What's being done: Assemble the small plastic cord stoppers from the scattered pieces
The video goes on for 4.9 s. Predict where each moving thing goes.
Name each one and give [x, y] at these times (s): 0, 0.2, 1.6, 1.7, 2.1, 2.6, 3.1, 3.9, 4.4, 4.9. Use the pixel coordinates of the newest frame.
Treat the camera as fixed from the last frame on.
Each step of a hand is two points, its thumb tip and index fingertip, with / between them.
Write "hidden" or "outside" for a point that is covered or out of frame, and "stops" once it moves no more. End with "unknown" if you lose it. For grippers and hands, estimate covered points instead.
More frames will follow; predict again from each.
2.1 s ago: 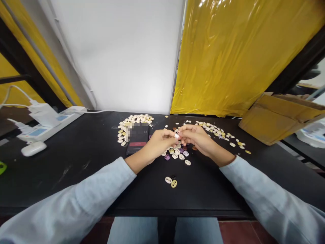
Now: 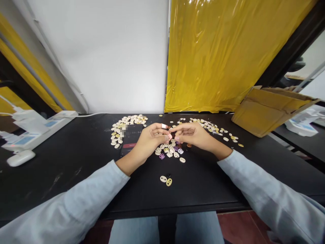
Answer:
cream oval two-hole piece: [163, 179] [163, 179] [167, 168] [169, 162] [169, 161] stops
yellow oval two-hole piece: [169, 182] [169, 182] hidden hidden hidden hidden hidden [177, 140] stops
left hand: [172, 137]/[168, 129] [165, 140]/[168, 138] [166, 170]/[169, 171] [167, 163]/[171, 165] [179, 162]/[181, 166] [180, 147]/[178, 149] [177, 141]/[177, 147] [176, 147]/[175, 150] [177, 148]/[175, 152] [177, 141]/[174, 147]
right hand: [174, 139]/[170, 132] [180, 143]/[180, 142] [191, 134]/[189, 135] [192, 138]/[192, 139] [191, 143]/[191, 146] [180, 143]/[183, 141] [178, 143]/[178, 140] [179, 142]/[177, 139] [178, 145]/[179, 144] [176, 146]/[180, 147]

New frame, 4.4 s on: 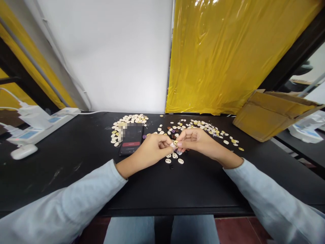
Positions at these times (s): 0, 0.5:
left hand: [176, 149]/[174, 152] [176, 142]/[173, 147]

